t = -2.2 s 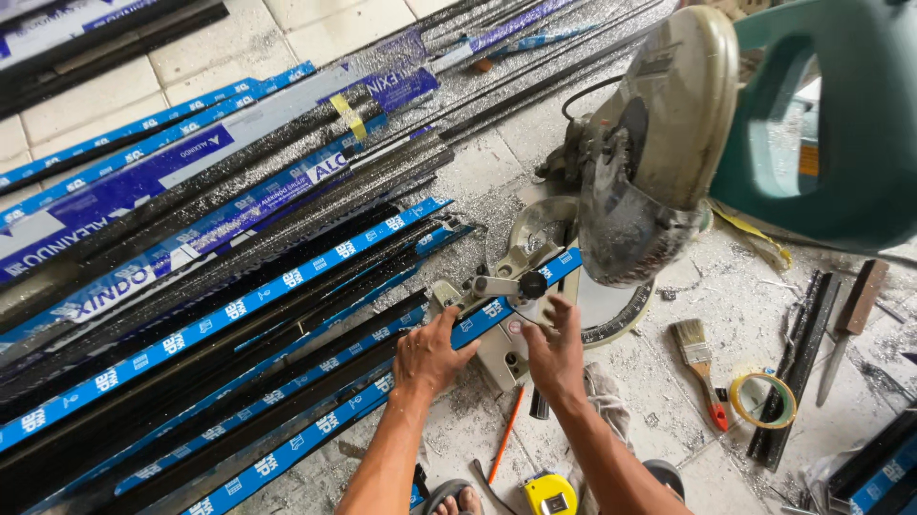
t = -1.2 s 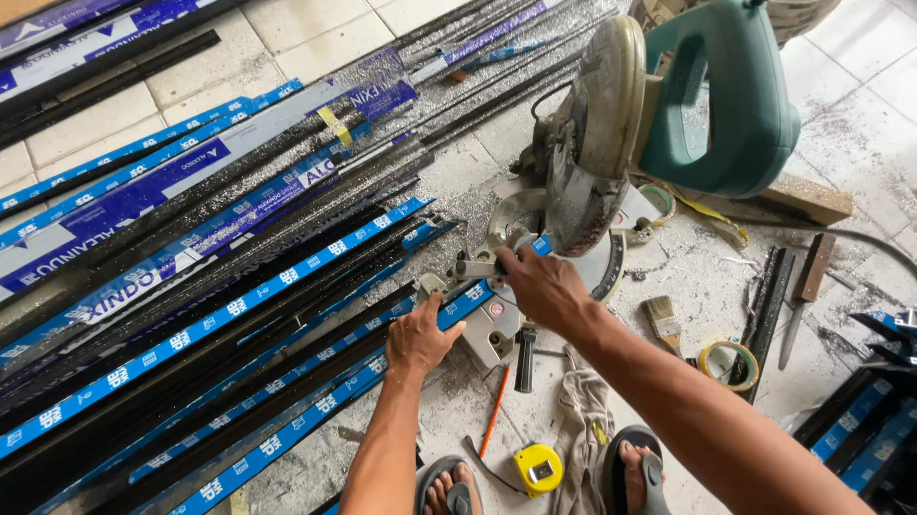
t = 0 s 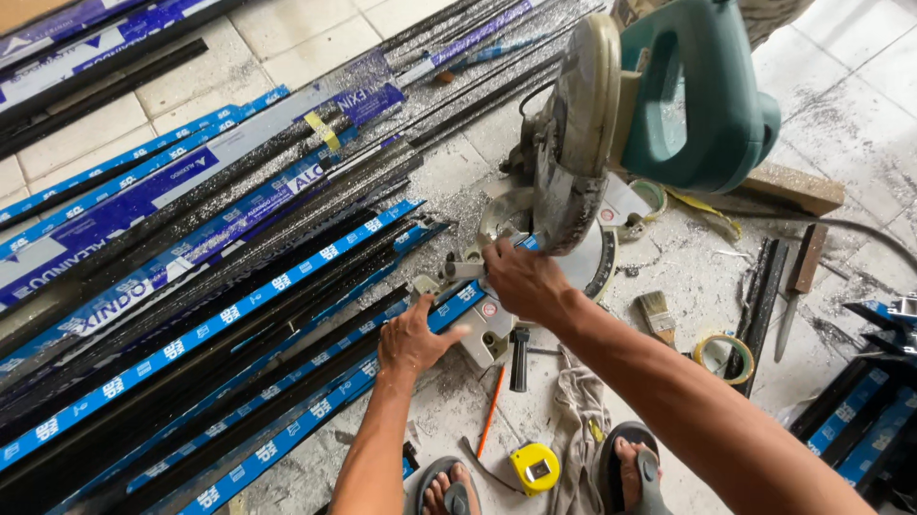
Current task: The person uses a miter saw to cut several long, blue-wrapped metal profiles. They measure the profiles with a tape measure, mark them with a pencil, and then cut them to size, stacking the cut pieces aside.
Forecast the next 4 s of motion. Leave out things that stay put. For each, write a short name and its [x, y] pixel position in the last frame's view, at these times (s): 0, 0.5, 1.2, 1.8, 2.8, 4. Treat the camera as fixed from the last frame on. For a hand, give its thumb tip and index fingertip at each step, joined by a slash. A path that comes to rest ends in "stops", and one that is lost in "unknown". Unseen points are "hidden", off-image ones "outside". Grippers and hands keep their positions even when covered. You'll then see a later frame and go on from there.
teal miter saw: [590, 169] [590, 169] [590, 169] [590, 182] [577, 230] [580, 229]
right hand: [488, 283]/[494, 267] [471, 281]/[473, 256] [480, 271]/[465, 239] [652, 123]/[684, 15] [596, 303]/[632, 225] [600, 301]/[635, 228]

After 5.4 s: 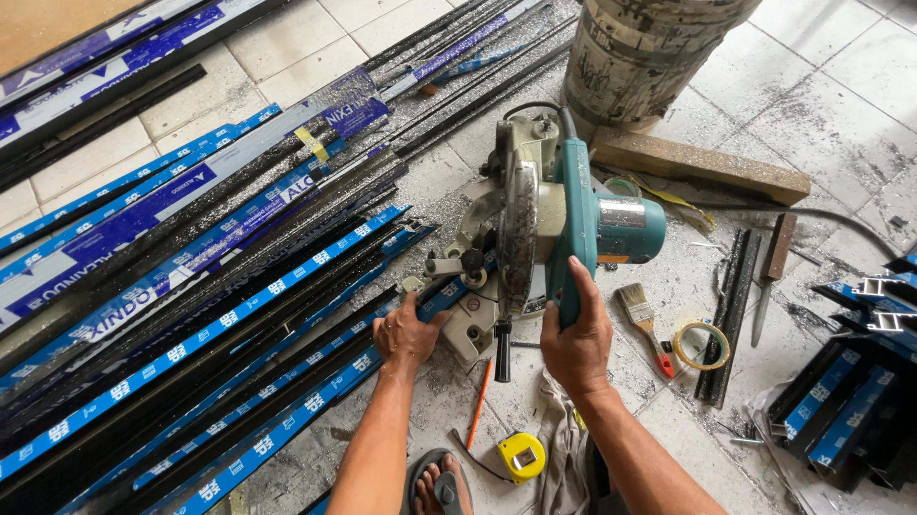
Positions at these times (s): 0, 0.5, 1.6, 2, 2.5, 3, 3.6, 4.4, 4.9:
short blue-wrapped metal profile: [457, 288] [452, 288] [466, 282] [468, 279] [465, 281] [451, 296] [448, 300] [436, 303] [451, 295]
teal miter saw: [545, 229] [540, 233] [565, 158] stops
right hand: [554, 304]/[575, 257] [547, 312]/[568, 274] [527, 240]/[536, 242] [648, 273]/[663, 272] [809, 78]/[798, 91] [462, 257]/[474, 244] [467, 266]/[467, 269] [473, 269]/[468, 260] [486, 272]/[466, 255]

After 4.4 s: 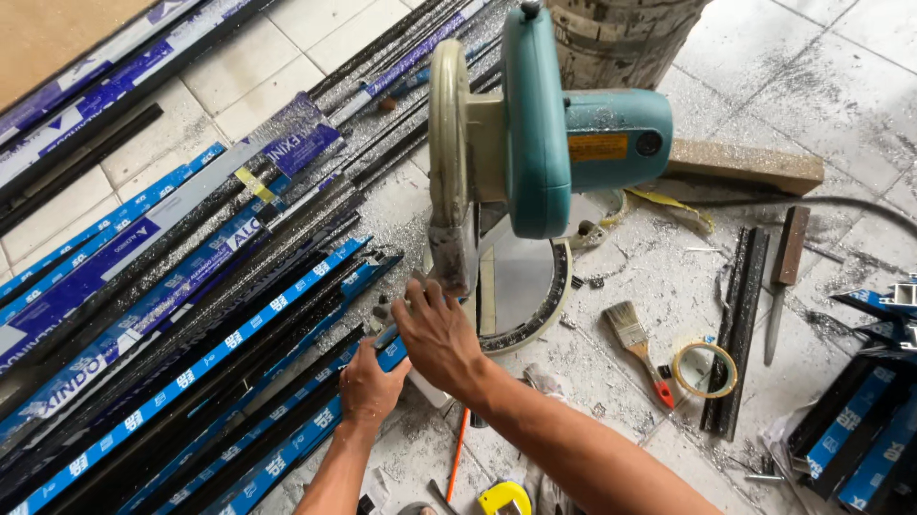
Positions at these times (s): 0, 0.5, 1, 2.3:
short blue-wrapped metal profile: [396, 343] [409, 335] [420, 322] [422, 318]
right hand: [413, 319]/[404, 310] [429, 320]/[404, 302] [420, 314]/[424, 301] [443, 111]/outside

